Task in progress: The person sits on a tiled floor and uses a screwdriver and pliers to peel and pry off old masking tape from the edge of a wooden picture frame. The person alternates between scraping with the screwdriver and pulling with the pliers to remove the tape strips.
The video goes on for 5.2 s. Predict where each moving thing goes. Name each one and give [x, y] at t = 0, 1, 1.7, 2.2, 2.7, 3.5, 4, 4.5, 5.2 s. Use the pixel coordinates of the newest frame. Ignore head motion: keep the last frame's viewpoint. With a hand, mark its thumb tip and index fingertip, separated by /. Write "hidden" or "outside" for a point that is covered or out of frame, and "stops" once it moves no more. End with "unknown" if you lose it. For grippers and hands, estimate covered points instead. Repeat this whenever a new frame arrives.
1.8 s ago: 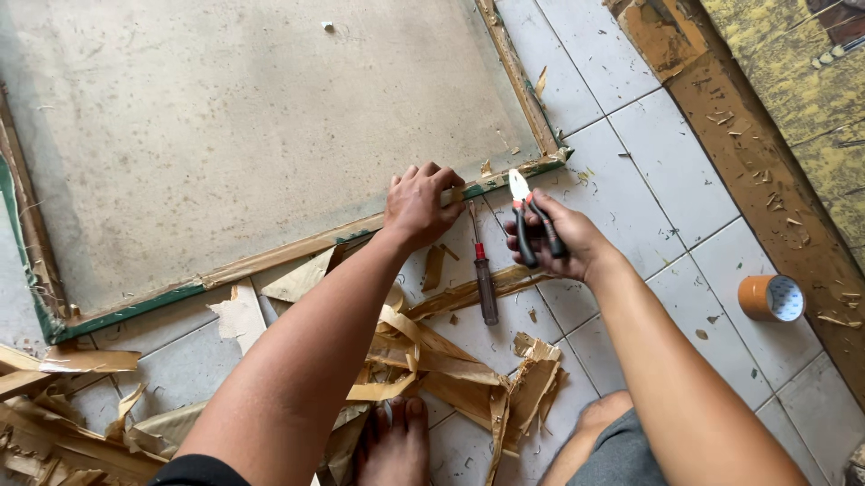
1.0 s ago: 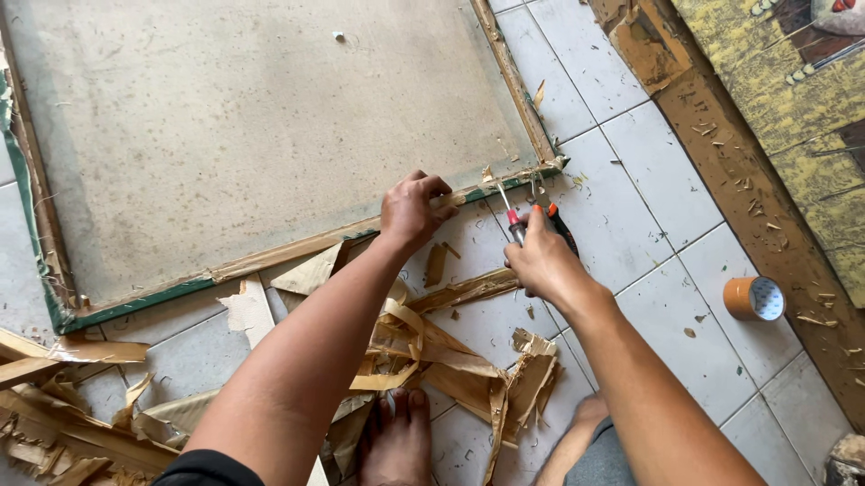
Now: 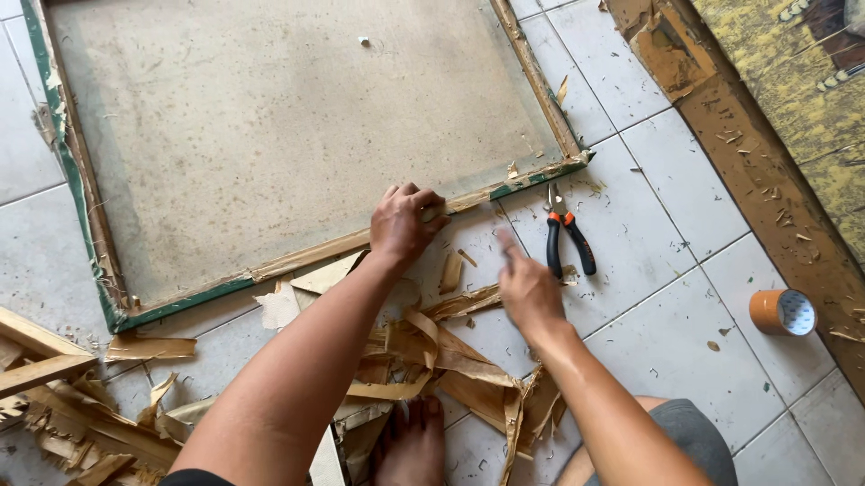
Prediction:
screwdriver with red and dark handle: [508, 243] [505, 245] [497, 244] [503, 242] [497, 244] [497, 243] [495, 244] [494, 244] [484, 249]
right hand: [507, 276]/[498, 236] [502, 272]/[494, 230] [505, 269]/[490, 231] [510, 270]/[499, 228] [502, 269]/[495, 227] [500, 268]/[495, 225] [500, 267]/[490, 228] [499, 272]/[487, 231] [490, 274]/[477, 231]

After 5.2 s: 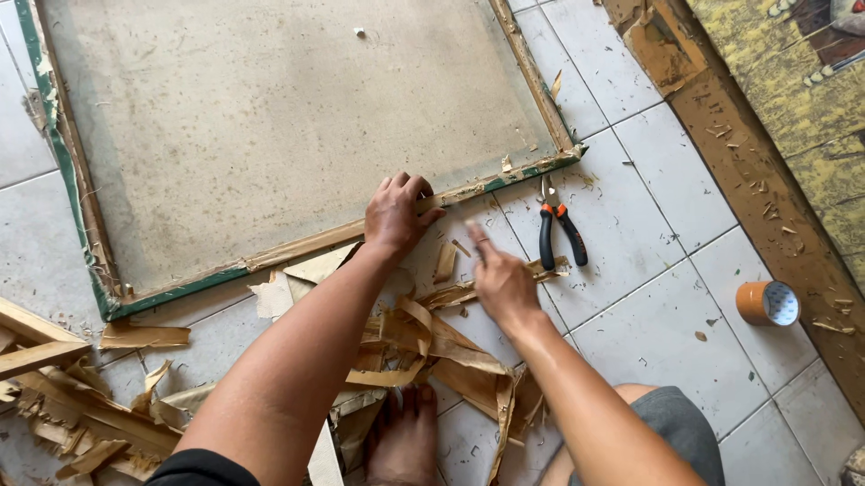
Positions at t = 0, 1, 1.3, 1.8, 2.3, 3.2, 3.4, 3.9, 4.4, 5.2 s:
screwdriver with red and dark handle: [477, 239] [503, 234] [526, 213] [520, 205] [501, 199] [503, 211] [493, 209] [499, 219] [490, 218] [509, 230]
left hand: [439, 215]/[425, 196] [439, 212]/[428, 195] [470, 208]/[465, 183] [480, 197]/[468, 187] [478, 199]/[464, 188] [479, 197]/[464, 188] [477, 197]/[464, 188] [478, 199]/[463, 189] [478, 198]/[462, 188] [479, 194]/[462, 181]
right hand: [483, 264]/[470, 221] [498, 252]/[493, 234] [522, 228]/[523, 199] [520, 213]/[517, 193] [491, 204]/[504, 203] [498, 223]/[501, 200] [483, 218]/[495, 203] [490, 233]/[497, 204] [487, 206]/[502, 202] [505, 240]/[508, 235]

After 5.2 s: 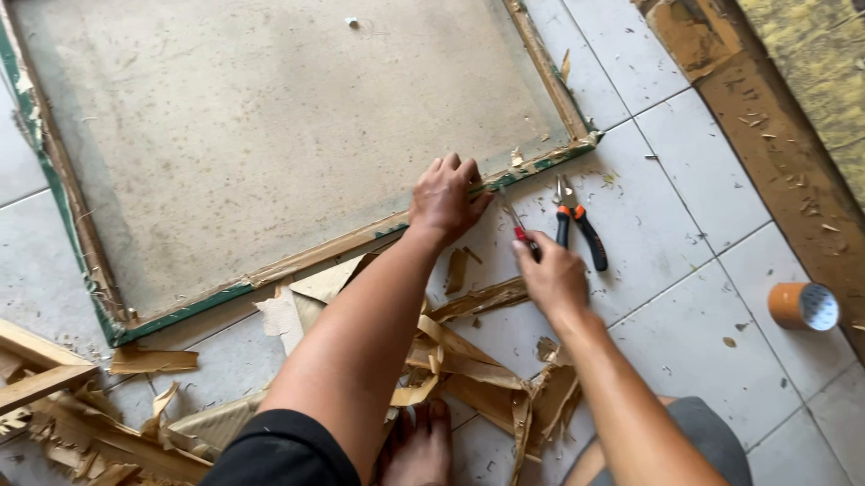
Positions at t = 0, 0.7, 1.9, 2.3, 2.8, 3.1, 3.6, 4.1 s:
pliers with black and orange handles: [573, 219] [570, 193] [539, 213] [569, 234] [592, 256] stops
right hand: [518, 247]/[521, 240] [561, 204]/[569, 211] [550, 187]/[557, 229] [571, 233]/[586, 243] [552, 167]/[543, 161] [542, 171]/[540, 165] [513, 182]/[507, 168] [497, 190]/[495, 175]

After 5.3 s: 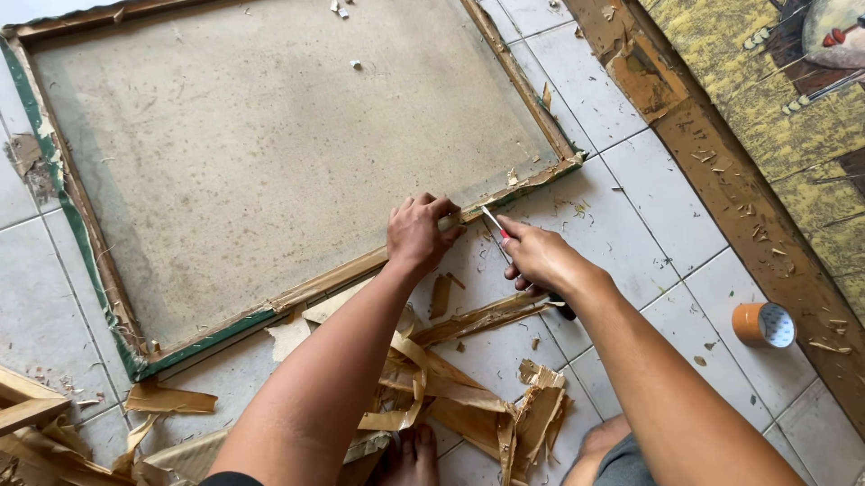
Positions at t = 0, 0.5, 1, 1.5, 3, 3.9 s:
screwdriver with red and dark handle: [507, 238] [505, 236] [503, 234] [487, 244] stops
right hand: [506, 245]/[507, 226] [508, 239]/[509, 223] [507, 234]/[501, 225] [484, 218]/[479, 233] [480, 250]/[483, 230] [502, 232]/[500, 247]

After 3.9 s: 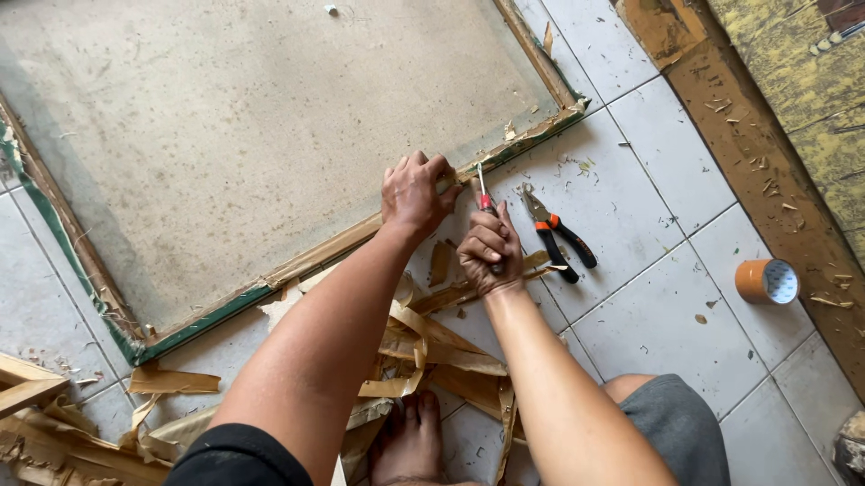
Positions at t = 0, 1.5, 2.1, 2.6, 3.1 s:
pliers with black and orange handles: [551, 229] [517, 171] [517, 206] [531, 237] [531, 237]
screwdriver with red and dark handle: [488, 209] [494, 264] stops
right hand: [503, 195]/[501, 212] [519, 184]/[539, 177] [506, 193]/[522, 227] [483, 172]/[480, 155] [485, 184]/[488, 171]

